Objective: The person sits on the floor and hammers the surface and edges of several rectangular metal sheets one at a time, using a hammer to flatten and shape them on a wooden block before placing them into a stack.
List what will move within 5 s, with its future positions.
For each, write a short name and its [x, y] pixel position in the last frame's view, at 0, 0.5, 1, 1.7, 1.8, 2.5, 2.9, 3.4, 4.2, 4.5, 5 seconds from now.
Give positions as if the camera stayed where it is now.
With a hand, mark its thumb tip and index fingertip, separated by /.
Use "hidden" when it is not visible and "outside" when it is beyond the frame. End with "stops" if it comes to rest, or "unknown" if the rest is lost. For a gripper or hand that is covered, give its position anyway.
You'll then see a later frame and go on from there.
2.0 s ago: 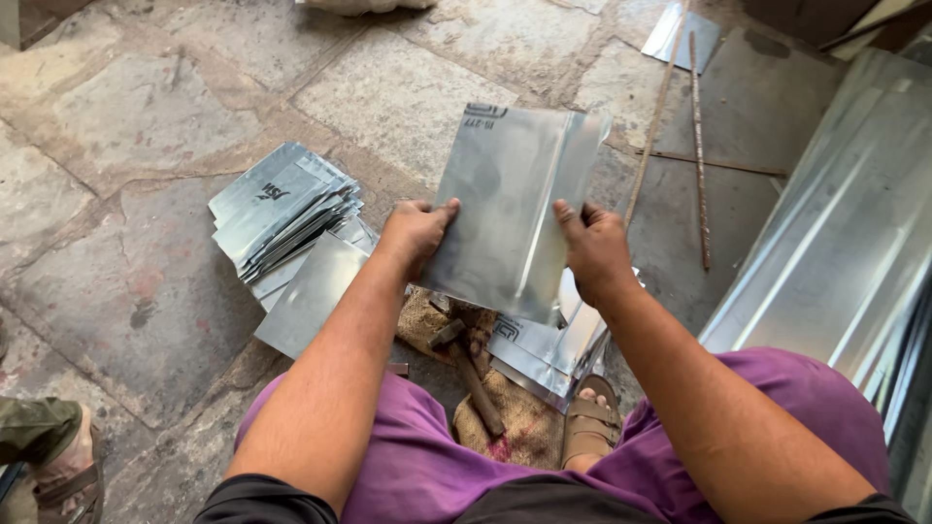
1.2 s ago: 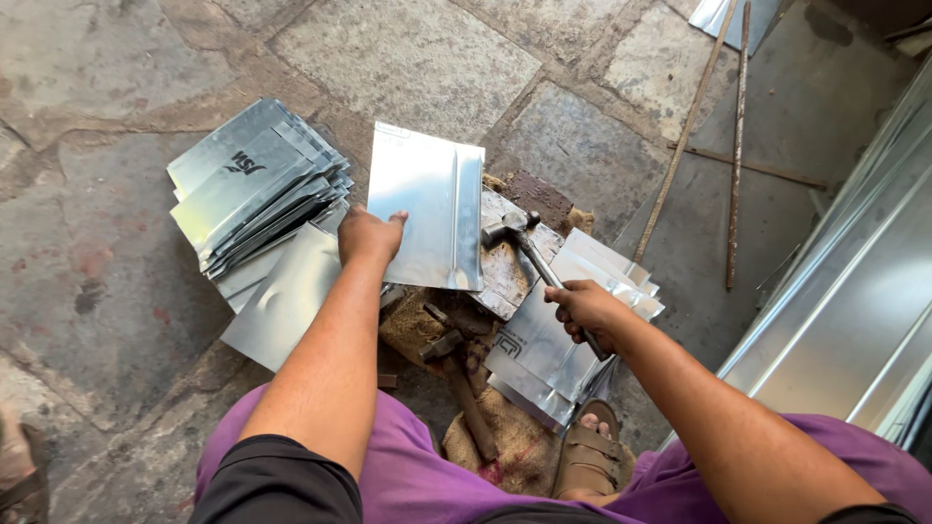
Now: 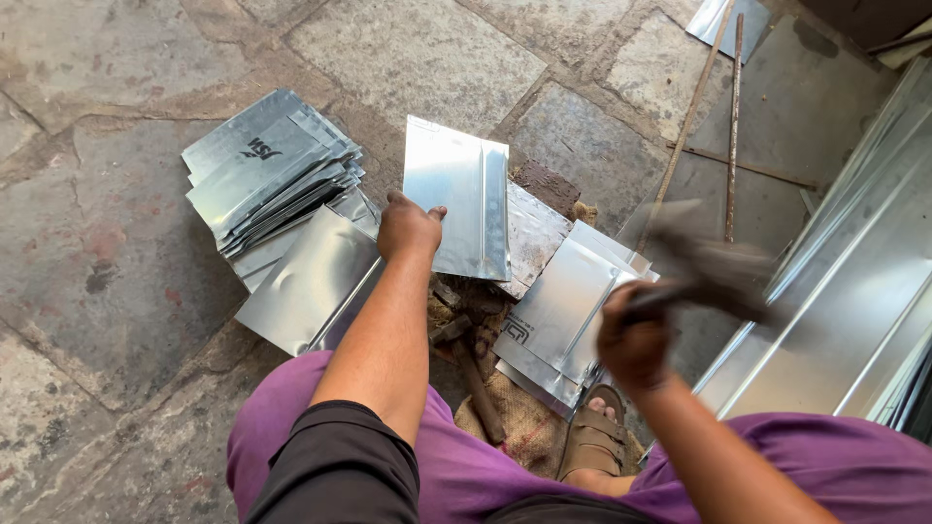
rectangular metal sheet with a ridge: [456, 199] [456, 205] [457, 207] [459, 214] [459, 217] [464, 222] [464, 223] [468, 237] stops
ball-peen hammer: [677, 288] [722, 222] [613, 198] [715, 175] [825, 272] [618, 283] [713, 172] [541, 271] [646, 188] [588, 247] [724, 261]
left hand: [445, 210]/[399, 206] [443, 216]/[398, 211] [443, 217]/[398, 211] [443, 222]/[396, 213] [443, 224]/[397, 214] [444, 227]/[402, 218] [440, 233]/[401, 219] [440, 244]/[397, 225] [436, 247]/[405, 236] stops
right hand: [610, 290]/[619, 290] [638, 258]/[647, 256] [610, 257]/[616, 254] [653, 246]/[658, 248] [677, 254]/[689, 254] [595, 303]/[600, 294] [637, 245]/[648, 244] [540, 284]/[552, 276] [636, 229]/[622, 236] [568, 261]/[567, 263] [676, 285]/[664, 264]

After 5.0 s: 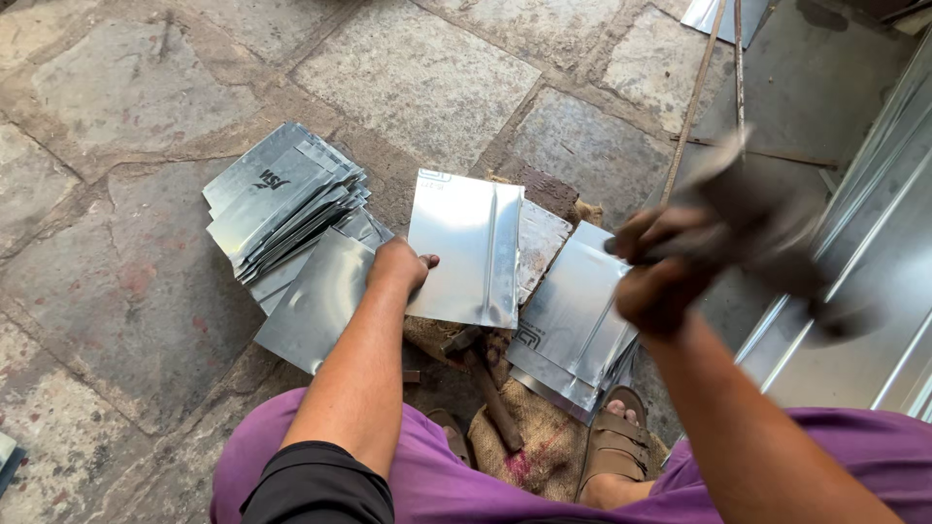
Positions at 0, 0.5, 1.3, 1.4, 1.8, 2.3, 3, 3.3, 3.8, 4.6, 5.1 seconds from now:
rectangular metal sheet with a ridge: [465, 249] [461, 252] [461, 259] [459, 256] [458, 268] [456, 269] [455, 276] [456, 278] [459, 265] [459, 260] [460, 252]
ball-peen hammer: [706, 243] [673, 171] [588, 231] [545, 264] [709, 213] [640, 131] [671, 149] [548, 245] [687, 204] [558, 235] [592, 208]
left hand: [437, 259]/[412, 249] [430, 261]/[407, 244] [431, 269]/[402, 259] [429, 267]/[405, 256] [424, 278]/[400, 265] [423, 281]/[393, 266] [422, 286]/[393, 265] [423, 285]/[395, 269] [429, 278]/[399, 225] [431, 274]/[400, 220] [434, 267]/[407, 217]
right hand: [660, 271]/[649, 252] [642, 229]/[626, 233] [569, 249]/[567, 245] [548, 267]/[554, 277] [681, 243]/[650, 232] [634, 193]/[626, 223] [665, 200]/[624, 205] [560, 249]/[561, 269] [636, 226]/[616, 219] [564, 249]/[570, 266] [574, 228]/[571, 239]

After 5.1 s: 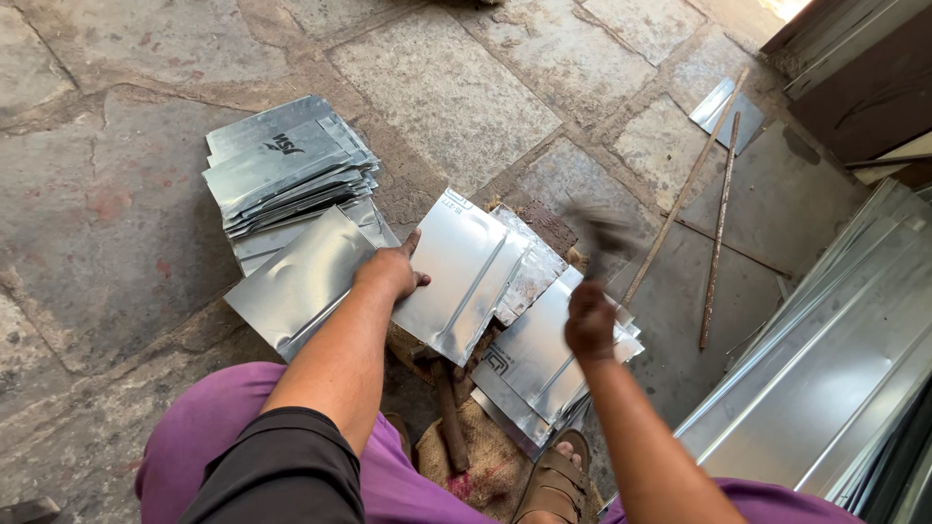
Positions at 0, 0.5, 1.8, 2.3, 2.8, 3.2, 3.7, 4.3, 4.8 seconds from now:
ball-peen hammer: [596, 266] [694, 233] [625, 269] [692, 231] [631, 213] [542, 287] [574, 278] [590, 280] [699, 229]
right hand: [577, 280]/[568, 289] [663, 269]/[636, 267] [598, 284]/[585, 298] [651, 275]/[633, 277] [616, 254]/[604, 267] [545, 304]/[548, 323] [560, 297]/[555, 303] [569, 299]/[566, 313] [650, 270]/[626, 280]

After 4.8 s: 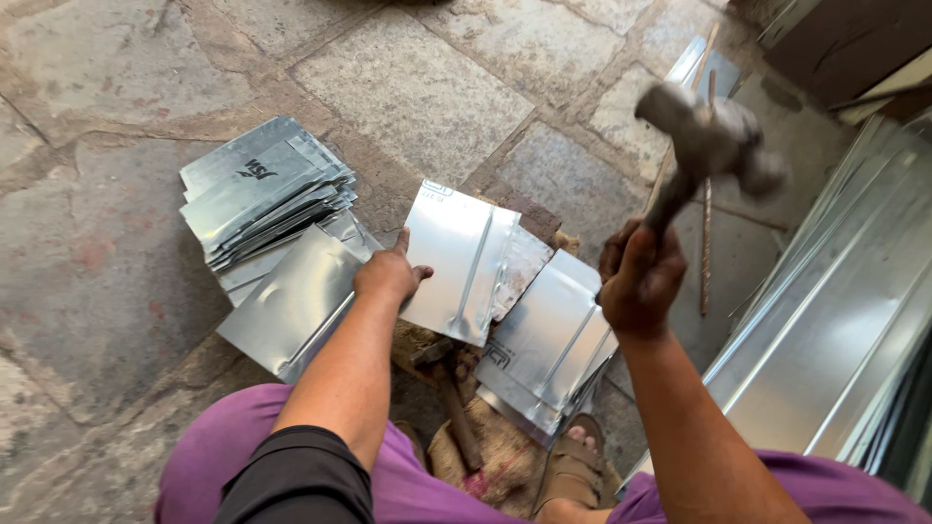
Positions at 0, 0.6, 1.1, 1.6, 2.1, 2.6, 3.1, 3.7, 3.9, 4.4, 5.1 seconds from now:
ball-peen hammer: [677, 194] [650, 199] [577, 207] [544, 263] [525, 300] [583, 269] [630, 217] [605, 217] [536, 278] [612, 238] [544, 280]
right hand: [633, 241]/[611, 253] [617, 248]/[602, 258] [573, 249]/[573, 267] [544, 280]/[545, 302] [524, 311]/[536, 322] [561, 284]/[559, 300] [596, 259]/[589, 262] [581, 253]/[585, 261] [535, 300]/[535, 307] [583, 265]/[583, 265] [543, 295]/[545, 297]

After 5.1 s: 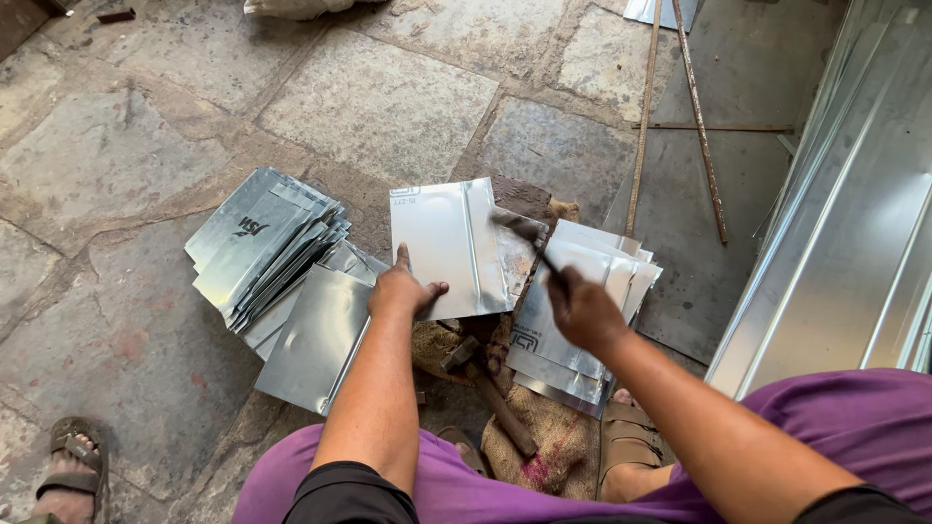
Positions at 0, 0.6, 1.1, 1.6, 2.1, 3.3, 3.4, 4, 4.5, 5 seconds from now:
ball-peen hammer: [545, 258] [607, 213] [579, 183] [547, 213] [547, 261] [539, 282] [542, 261] [539, 274] [543, 306] [548, 280]
right hand: [548, 273]/[551, 273] [579, 241]/[573, 244] [576, 234]/[571, 241] [555, 246]/[557, 257] [556, 284]/[563, 304] [551, 302]/[563, 314] [554, 285]/[564, 302] [549, 300]/[559, 319] [556, 325]/[573, 334] [565, 305]/[573, 326]

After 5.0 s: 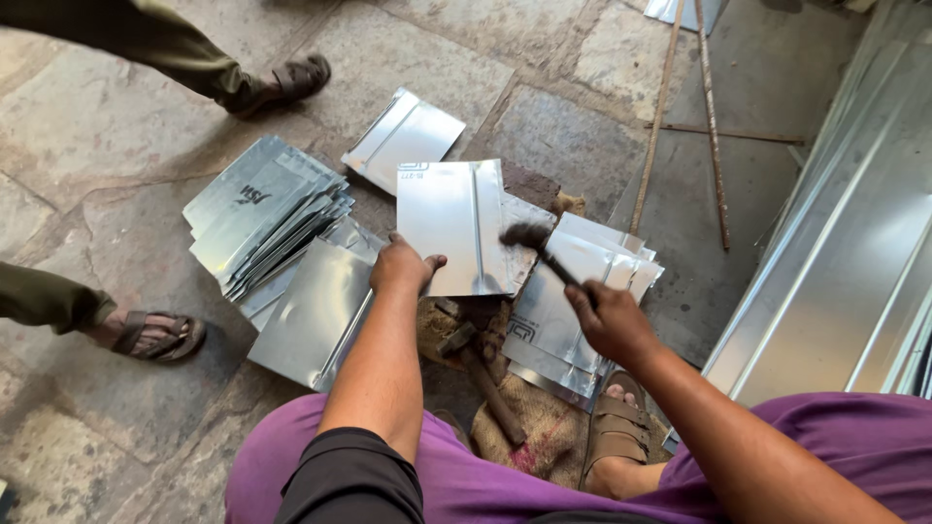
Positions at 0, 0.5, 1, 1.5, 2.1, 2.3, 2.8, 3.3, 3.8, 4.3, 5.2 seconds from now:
rectangular metal sheet with a ridge: [453, 229] [454, 239] [452, 246] [479, 177] [478, 253] [464, 242] [480, 217] [480, 211] [478, 215] stops
ball-peen hammer: [555, 266] [555, 252] [547, 259] [711, 150] [690, 180] [650, 178] [728, 221] [579, 179] [545, 202] [517, 240] [587, 226]
left hand: [447, 262]/[391, 235] [442, 273]/[395, 248] [435, 276]/[394, 256] [453, 179]/[448, 191] [432, 253]/[418, 278] [430, 248]/[408, 255] [450, 215]/[399, 203] [450, 212]/[405, 201] [449, 215]/[406, 206] stops
right hand: [570, 293]/[576, 315] [560, 275]/[568, 292] [554, 276]/[568, 293] [688, 177]/[676, 196] [669, 192]/[661, 218] [632, 196]/[632, 203] [674, 252]/[660, 234] [577, 230]/[579, 203] [555, 241]/[558, 216] [530, 263]/[530, 243] [550, 256]/[547, 225]

